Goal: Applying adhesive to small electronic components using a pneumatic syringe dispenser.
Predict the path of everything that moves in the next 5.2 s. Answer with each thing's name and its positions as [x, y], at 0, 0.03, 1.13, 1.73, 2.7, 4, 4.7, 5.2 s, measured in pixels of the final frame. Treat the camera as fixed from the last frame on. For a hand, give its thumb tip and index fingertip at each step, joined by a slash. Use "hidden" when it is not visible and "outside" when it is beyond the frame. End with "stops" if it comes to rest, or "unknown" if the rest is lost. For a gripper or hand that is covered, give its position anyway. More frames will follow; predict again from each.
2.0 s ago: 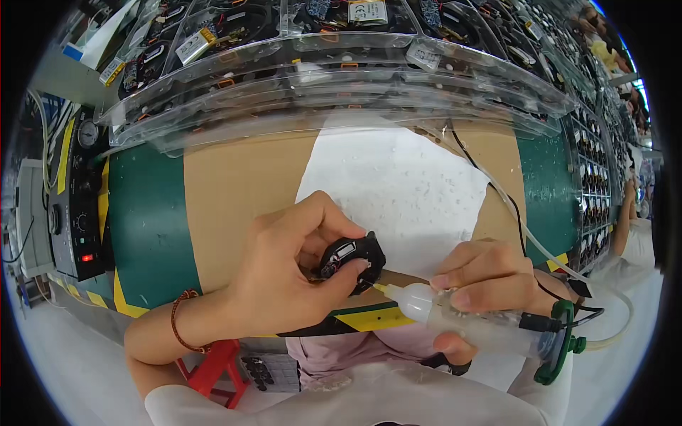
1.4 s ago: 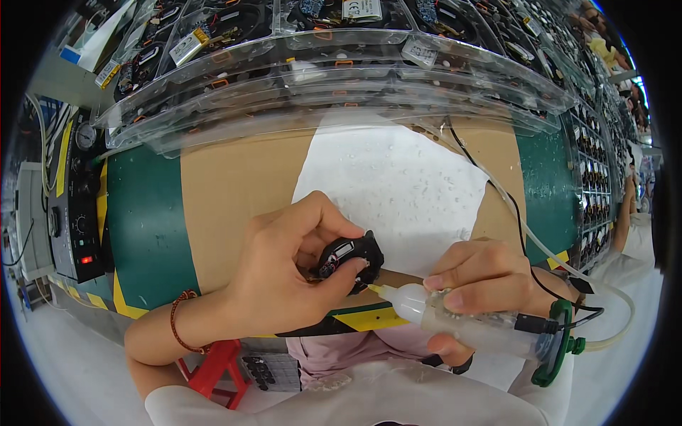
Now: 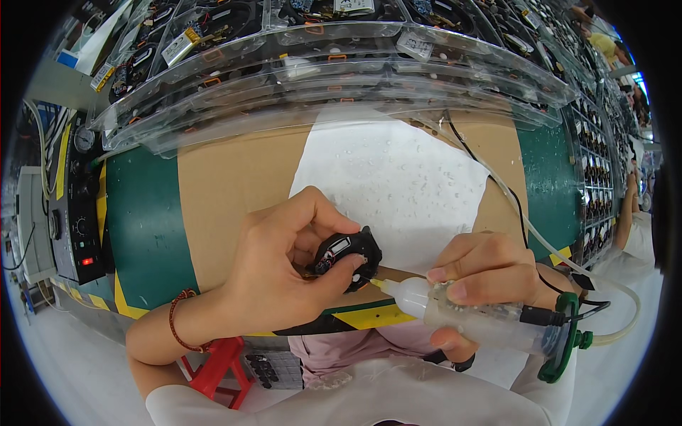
clear glue syringe with green cap: [482, 317] [482, 317] [487, 322] [485, 300] [488, 301] [531, 257] [491, 226] hidden
round black electronic housing: [348, 259] [348, 259] hidden [349, 263] hidden [352, 282] outside hidden
right hand: [423, 346]/[457, 291] [423, 346]/[459, 291] [427, 354]/[463, 296] [424, 323]/[468, 271] [428, 324]/[470, 270] [473, 275]/[536, 216] [433, 230]/[489, 189] [392, 196]/[395, 181]

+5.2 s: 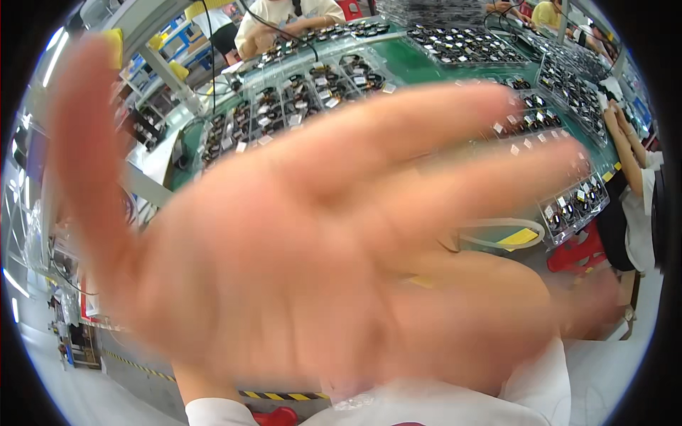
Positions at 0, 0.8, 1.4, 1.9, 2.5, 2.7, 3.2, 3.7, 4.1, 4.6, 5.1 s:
clear glue syringe with green cap: hidden hidden hidden [361, 222] [358, 221] [362, 223] [366, 223] [368, 229] [368, 228] [367, 227] [361, 240]
round black electronic housing: [229, 153] [229, 153] [229, 153] [229, 153] [210, 136] [178, 157] [275, 279] [294, 274] [278, 256] [289, 264] [330, 292]
left hand: [206, 33]/[374, 53] [223, 196]/[313, 141] [135, 191]/[204, 94] [210, 125]/[209, 122] [211, 146]/[204, 137] [177, 165]/[185, 145] [276, 276]/[274, 259] [278, 301]/[288, 251] [251, 268]/[292, 248] [274, 286]/[296, 252] [316, 309]/[321, 269]
right hand: [340, 243]/[345, 234] [321, 241]/[331, 228] [326, 235]/[331, 208] [333, 234]/[340, 208] [329, 234]/[335, 209] [333, 233]/[339, 208] [336, 236]/[340, 207] [340, 242]/[342, 208] [347, 243]/[346, 209] [345, 244]/[345, 208] [349, 265]/[353, 216]

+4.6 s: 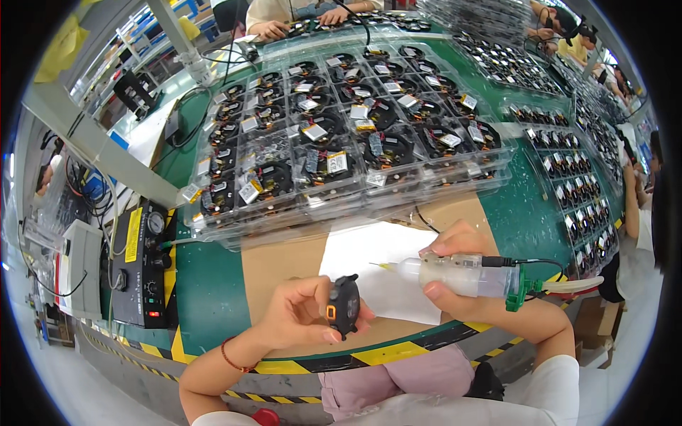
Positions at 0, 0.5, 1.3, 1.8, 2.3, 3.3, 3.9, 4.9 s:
clear glue syringe with green cap: [460, 276] [469, 300] [437, 346] [434, 354] [430, 357] [424, 368] [425, 365] [441, 336]
round black electronic housing: [343, 306] [381, 334] [385, 330] [386, 330] [384, 328] hidden [384, 327] [382, 330]
left hand: [337, 344]/[354, 291] [368, 355]/[380, 310] [371, 346]/[378, 305] stops
right hand: [425, 289]/[439, 249] [444, 325]/[461, 268] [405, 368]/[411, 329] [405, 365]/[413, 340] [402, 377]/[413, 345] [400, 377]/[413, 371] [403, 368]/[414, 366] [409, 359]/[422, 323]

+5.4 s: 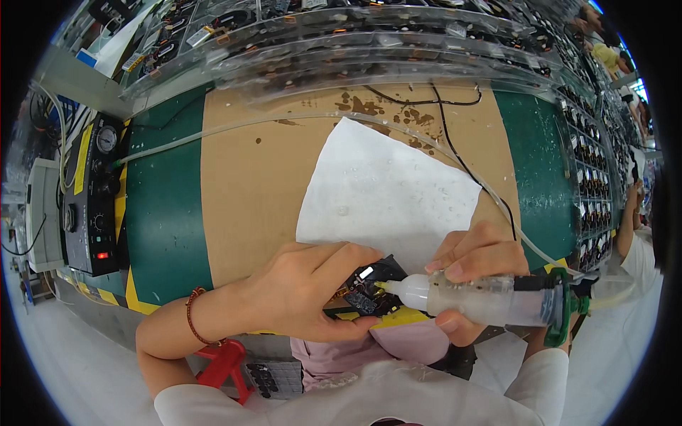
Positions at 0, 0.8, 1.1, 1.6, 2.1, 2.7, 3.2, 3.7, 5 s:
clear glue syringe with green cap: [482, 299] [496, 271] [495, 273] [493, 285] [491, 286] [486, 291] [488, 285] [488, 284] [483, 281]
right hand: [423, 331]/[457, 272] [437, 298]/[460, 244] [441, 298]/[460, 240] [431, 311]/[467, 255] [429, 310]/[467, 254] [425, 314]/[461, 259] [425, 306]/[458, 254] [424, 306]/[457, 253] [418, 310]/[448, 253]

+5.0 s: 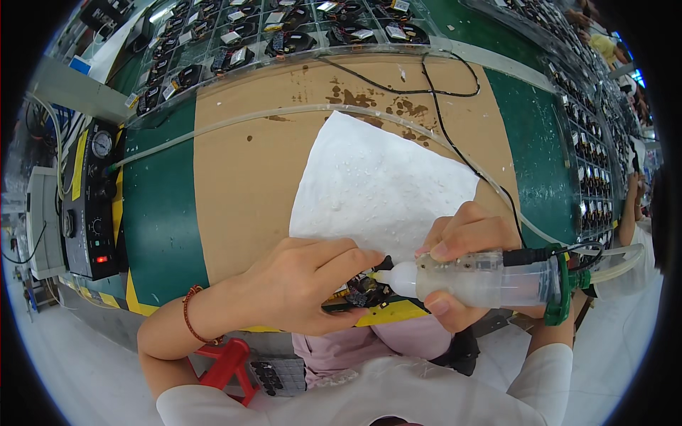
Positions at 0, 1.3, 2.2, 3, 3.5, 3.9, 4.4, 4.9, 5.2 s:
clear glue syringe with green cap: [480, 281] [508, 304] [512, 279] [466, 335] [457, 327] [461, 326] [461, 327] [466, 324] [460, 319]
round black electronic housing: [365, 285] [361, 286] [357, 284] [354, 271] [350, 270] stops
left hand: [361, 307]/[379, 262] [358, 316]/[369, 255] [352, 291]/[356, 266] [356, 269]/[357, 250] [355, 269]/[354, 250] [354, 271]/[351, 252] stops
right hand: [413, 309]/[444, 252] [467, 355]/[532, 291] [455, 312]/[510, 237] [422, 356]/[447, 313] [415, 349]/[436, 307] [415, 346]/[437, 305] [414, 342]/[435, 305] [414, 338]/[440, 299] [412, 334]/[440, 296]

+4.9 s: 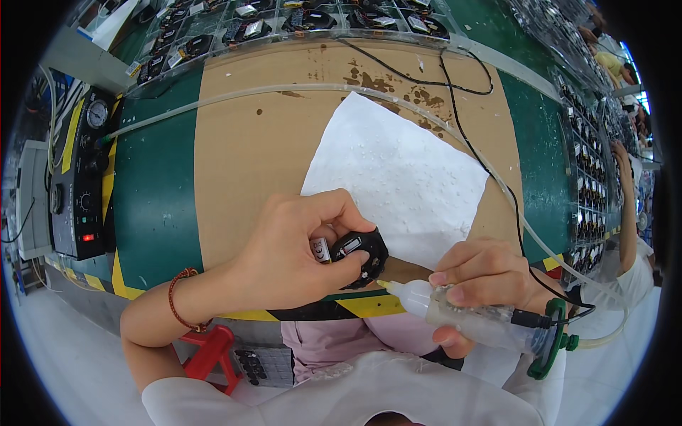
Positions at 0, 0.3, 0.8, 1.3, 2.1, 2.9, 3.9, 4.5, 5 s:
clear glue syringe with green cap: [476, 316] [471, 311] [475, 312] [476, 314] [478, 298] [481, 297] [480, 295] [513, 270] [495, 242]
round black electronic housing: [358, 257] [354, 257] [356, 258] [357, 260] [356, 261] [356, 260] [357, 261] [330, 264] [185, 31]
left hand: [357, 258]/[355, 238] [356, 260]/[353, 239] [359, 260]/[360, 237] [358, 260]/[359, 237] [355, 260]/[361, 241] [357, 265]/[359, 240] [359, 268]/[363, 241] [323, 304]/[346, 233] [183, 54]/[197, 16]
right hand: [421, 332]/[454, 290] [419, 327]/[455, 287] [421, 328]/[455, 288] [423, 333]/[457, 290] [426, 317]/[466, 274] [431, 316]/[466, 270] [433, 313]/[468, 273] [461, 281]/[527, 242] [442, 241]/[505, 201]

